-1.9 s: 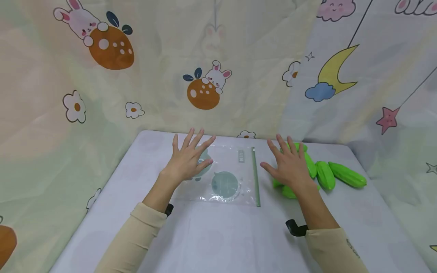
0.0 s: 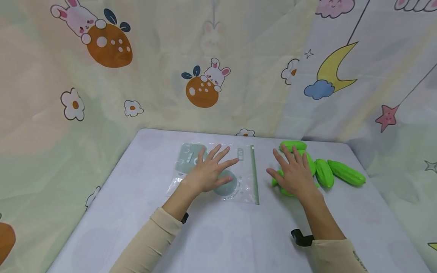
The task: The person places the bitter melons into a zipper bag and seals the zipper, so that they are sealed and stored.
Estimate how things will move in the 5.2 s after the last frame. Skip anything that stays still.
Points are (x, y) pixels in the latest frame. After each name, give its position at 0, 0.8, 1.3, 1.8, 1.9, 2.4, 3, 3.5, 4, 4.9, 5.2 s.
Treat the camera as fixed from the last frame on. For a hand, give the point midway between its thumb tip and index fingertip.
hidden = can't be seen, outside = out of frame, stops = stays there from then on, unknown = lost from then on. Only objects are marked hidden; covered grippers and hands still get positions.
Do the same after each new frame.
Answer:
left hand: (237, 170) (250, 180) (255, 185) (259, 189) (259, 190) (261, 193) stops

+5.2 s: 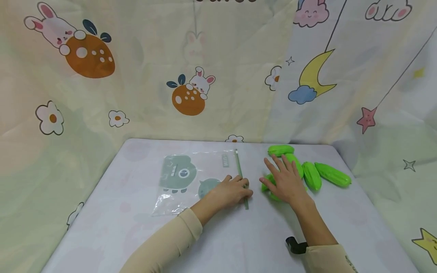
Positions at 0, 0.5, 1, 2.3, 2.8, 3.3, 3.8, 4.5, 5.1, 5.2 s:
clear zipper bag with green print: (201, 182) (202, 184) (203, 187) (208, 188) (206, 191) stops
left hand: (248, 200) (249, 201) (247, 208) (249, 205) (248, 205) (249, 205) (246, 206) (246, 207) (238, 202) (237, 201)

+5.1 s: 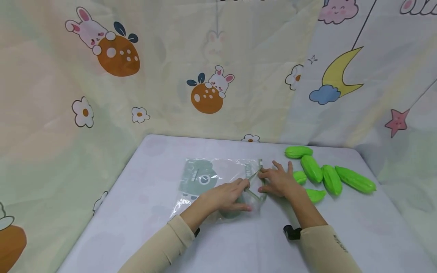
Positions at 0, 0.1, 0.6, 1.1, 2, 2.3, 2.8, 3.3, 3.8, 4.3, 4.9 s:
green bitter melon: (312, 196) (312, 196) (312, 196) (312, 196) (312, 196) (312, 196) (312, 196) (312, 196) (301, 197) (297, 195) (296, 197)
right hand: (260, 184) (261, 184) (261, 184) (261, 183) (271, 178) (274, 177) (281, 181) (287, 186) (295, 191) (297, 193) (299, 199)

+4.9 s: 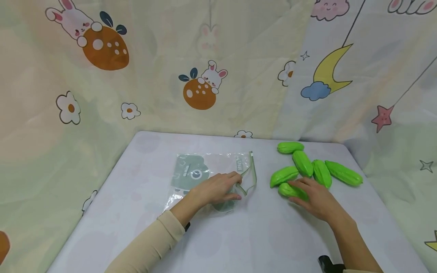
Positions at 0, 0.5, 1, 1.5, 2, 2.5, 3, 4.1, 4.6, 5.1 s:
green bitter melon: (294, 192) (293, 193) (294, 191) (292, 185) (287, 181) (281, 178) (272, 173) (261, 170) (257, 169) (257, 172)
right hand: (292, 193) (292, 196) (295, 193) (290, 188) (285, 185) (281, 182) (272, 177) (261, 172) stops

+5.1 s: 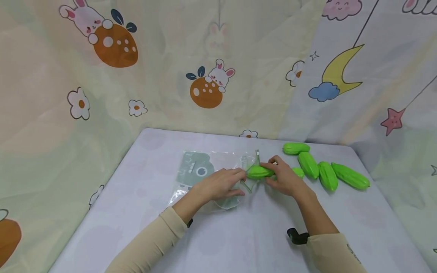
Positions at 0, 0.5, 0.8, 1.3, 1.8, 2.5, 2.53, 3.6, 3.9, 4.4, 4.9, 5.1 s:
green bitter melon: (262, 172) (258, 166) (256, 164) (254, 165) (251, 164) (251, 163) (252, 163) (248, 163) stops
green bitter melon: (296, 174) (296, 174) (296, 174) (296, 174) (296, 174) (296, 174) (296, 174) (290, 177) (289, 177) (288, 178) (289, 182) (290, 183)
right hand: (265, 173) (265, 172) (263, 170) (261, 172) (261, 171) (260, 170) (260, 170) (282, 174) (286, 176) (288, 179) (290, 185) (290, 187)

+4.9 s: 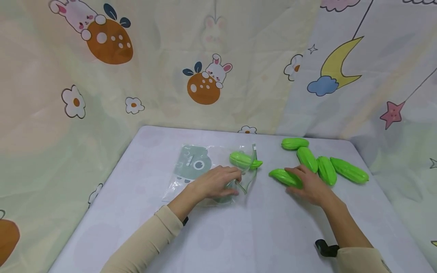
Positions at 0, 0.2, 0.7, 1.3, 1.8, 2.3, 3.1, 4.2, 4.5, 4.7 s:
green bitter melon: (286, 177) (287, 179) (285, 180) (279, 174) (274, 171) (267, 171) (258, 167) (248, 162) (245, 161) (245, 160)
right hand: (289, 181) (289, 183) (288, 184) (283, 179) (278, 177) (272, 177) (264, 172) (259, 167) stops

